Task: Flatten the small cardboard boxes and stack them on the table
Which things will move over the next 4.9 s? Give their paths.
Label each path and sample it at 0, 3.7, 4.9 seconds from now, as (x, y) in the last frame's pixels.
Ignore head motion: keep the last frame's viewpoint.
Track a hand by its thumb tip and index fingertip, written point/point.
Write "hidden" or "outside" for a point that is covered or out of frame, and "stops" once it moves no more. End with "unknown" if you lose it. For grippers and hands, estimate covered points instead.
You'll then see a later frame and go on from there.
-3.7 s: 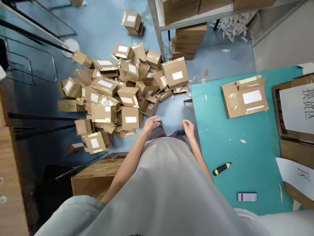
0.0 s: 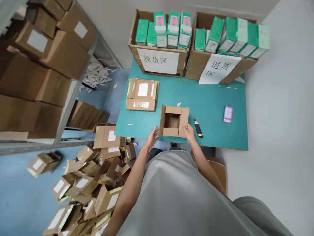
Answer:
small cardboard box with yellow tape: (174, 122) (169, 111) (159, 123)
right hand: (181, 123)/(181, 125) (169, 123)/(166, 121) (174, 131)/(180, 127)

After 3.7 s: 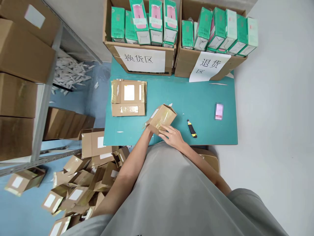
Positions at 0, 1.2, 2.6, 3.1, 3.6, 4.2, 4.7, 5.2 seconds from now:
small cardboard box with yellow tape: (161, 119) (153, 134) (158, 133) (151, 131) (154, 136) (166, 117) (167, 118) (143, 95)
right hand: (162, 132)/(158, 129) (168, 140)/(173, 135) (171, 128)/(168, 129) (168, 123)/(162, 127) (171, 121)/(167, 127) (181, 120)/(181, 121) (175, 127)/(177, 129) (156, 112)/(159, 114)

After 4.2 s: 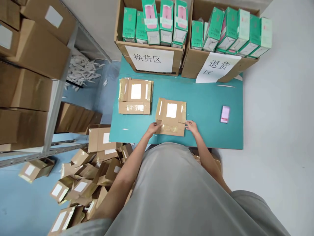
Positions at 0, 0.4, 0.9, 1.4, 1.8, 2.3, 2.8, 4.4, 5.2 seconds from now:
small cardboard box with yellow tape: (171, 117) (171, 118) (150, 94) (132, 95) stops
cardboard box with white label: hidden hidden hidden hidden (124, 153) (124, 153) (124, 153) (120, 153) (90, 161)
left hand: (164, 123)/(161, 124) (163, 125)/(159, 125) (133, 107)/(133, 108) unknown
right hand: (185, 120)/(185, 121) (179, 127)/(181, 129) (161, 111)/(163, 114) (148, 115)/(147, 113) (149, 128)/(149, 127) (143, 150)/(144, 149) (132, 153)/(135, 152) (114, 162)/(115, 164) (127, 149)/(131, 139)

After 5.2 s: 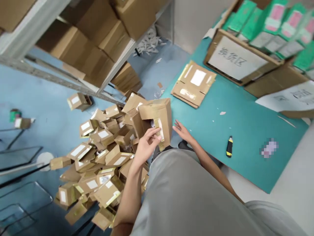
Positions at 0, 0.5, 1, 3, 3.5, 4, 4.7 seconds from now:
cardboard box with white label: (158, 121) (220, 128) (222, 127) (210, 126) (210, 125) (246, 114) (200, 92)
left hand: (161, 136)/(162, 130) (233, 136)/(228, 136) (218, 135)/(211, 139) unknown
right hand: (172, 127)/(173, 120) (226, 136)/(221, 132) (231, 139)/(227, 138) (236, 137)/(227, 133) (238, 142)/(229, 140) (266, 129)/(257, 125) (221, 107)/(219, 105)

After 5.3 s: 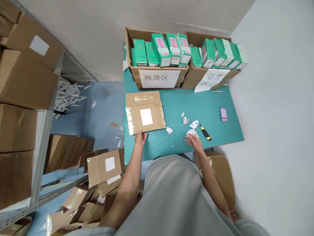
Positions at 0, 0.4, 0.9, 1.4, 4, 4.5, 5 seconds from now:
right hand: (188, 134)/(188, 134) (190, 139)/(199, 135) (188, 131)/(198, 121) (189, 132)/(193, 120) (171, 184)/(169, 180) (164, 190)/(162, 189) (158, 184)/(157, 184)

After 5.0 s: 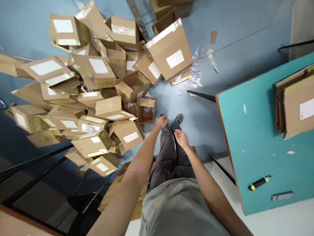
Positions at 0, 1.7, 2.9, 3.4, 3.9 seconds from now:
open cardboard box with narrow label: (113, 109) (104, 117) (280, 166) (271, 156) (266, 155)
clear plastic wrap: hidden (106, 116) (301, 178) (269, 152) hidden
left hand: (167, 120)/(167, 117) (90, 138)/(96, 142) (308, 158)/(301, 153) (298, 153)/(299, 145) (294, 148)/(293, 137)
right hand: (175, 133)/(173, 131) (145, 143)/(143, 138) (295, 201)/(288, 193) (259, 153)/(269, 141) unknown

